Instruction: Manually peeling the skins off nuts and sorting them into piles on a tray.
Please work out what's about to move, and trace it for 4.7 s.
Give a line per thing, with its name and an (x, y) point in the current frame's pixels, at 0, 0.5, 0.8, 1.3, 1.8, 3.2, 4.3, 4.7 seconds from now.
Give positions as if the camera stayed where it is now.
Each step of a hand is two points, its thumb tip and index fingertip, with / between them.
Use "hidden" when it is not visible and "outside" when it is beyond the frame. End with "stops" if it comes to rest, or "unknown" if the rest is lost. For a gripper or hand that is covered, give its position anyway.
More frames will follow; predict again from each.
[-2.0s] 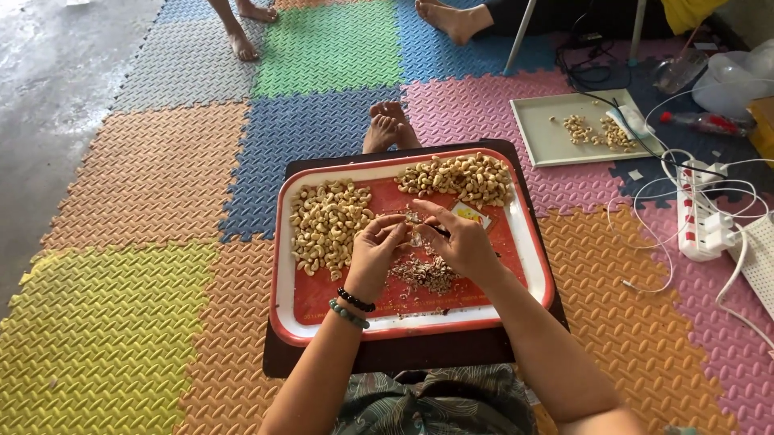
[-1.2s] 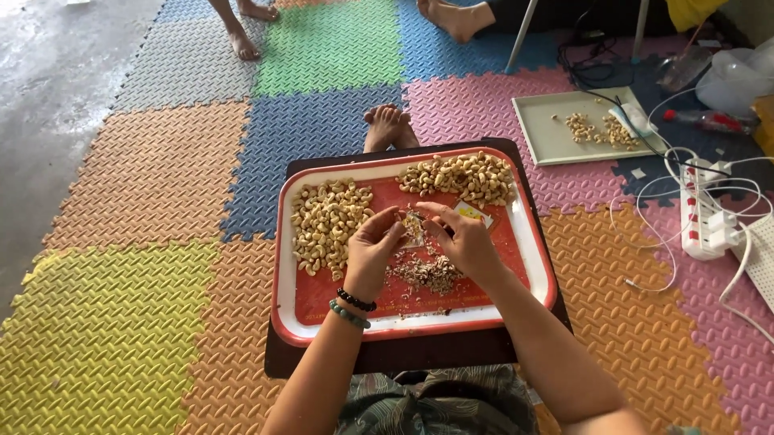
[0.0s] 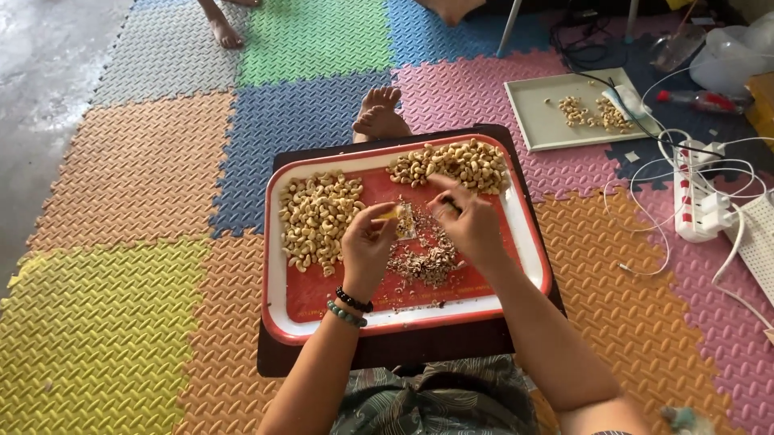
small dark peeling knife: (451, 205) (455, 199) (453, 201) (449, 210) (450, 212) (451, 209) (436, 223) (438, 224)
left hand: (396, 219)/(392, 205) (378, 195)/(388, 182) (390, 199)/(397, 191) (421, 217)/(417, 205) (412, 217)/(413, 212) (417, 221)/(410, 208) (410, 215)/(409, 207) (407, 214)/(407, 204)
right hand: (430, 203)/(432, 178) (440, 203)/(442, 170) (435, 206)/(441, 171) (419, 217)/(431, 176) (422, 213)/(430, 173) (423, 213)/(434, 171) (415, 211)/(408, 201) (414, 212)/(409, 199)

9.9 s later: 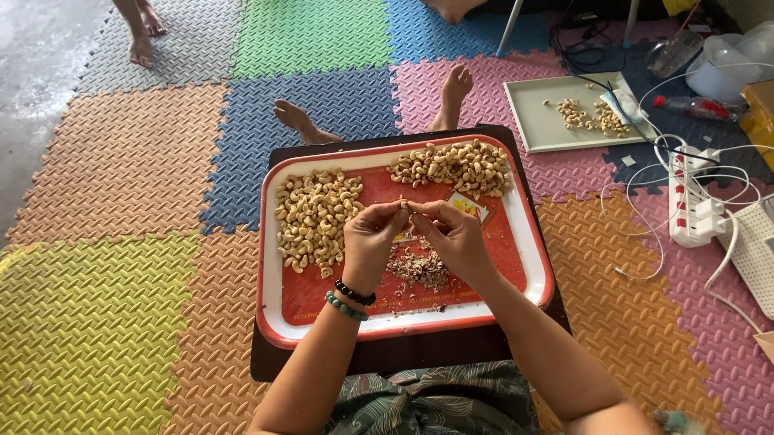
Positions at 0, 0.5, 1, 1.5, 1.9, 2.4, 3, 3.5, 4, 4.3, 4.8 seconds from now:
cashew nut: (404, 204) (409, 206) (407, 208) (409, 214) (412, 216) (404, 216) (407, 216) (409, 219) (404, 219) (407, 217) (409, 214)

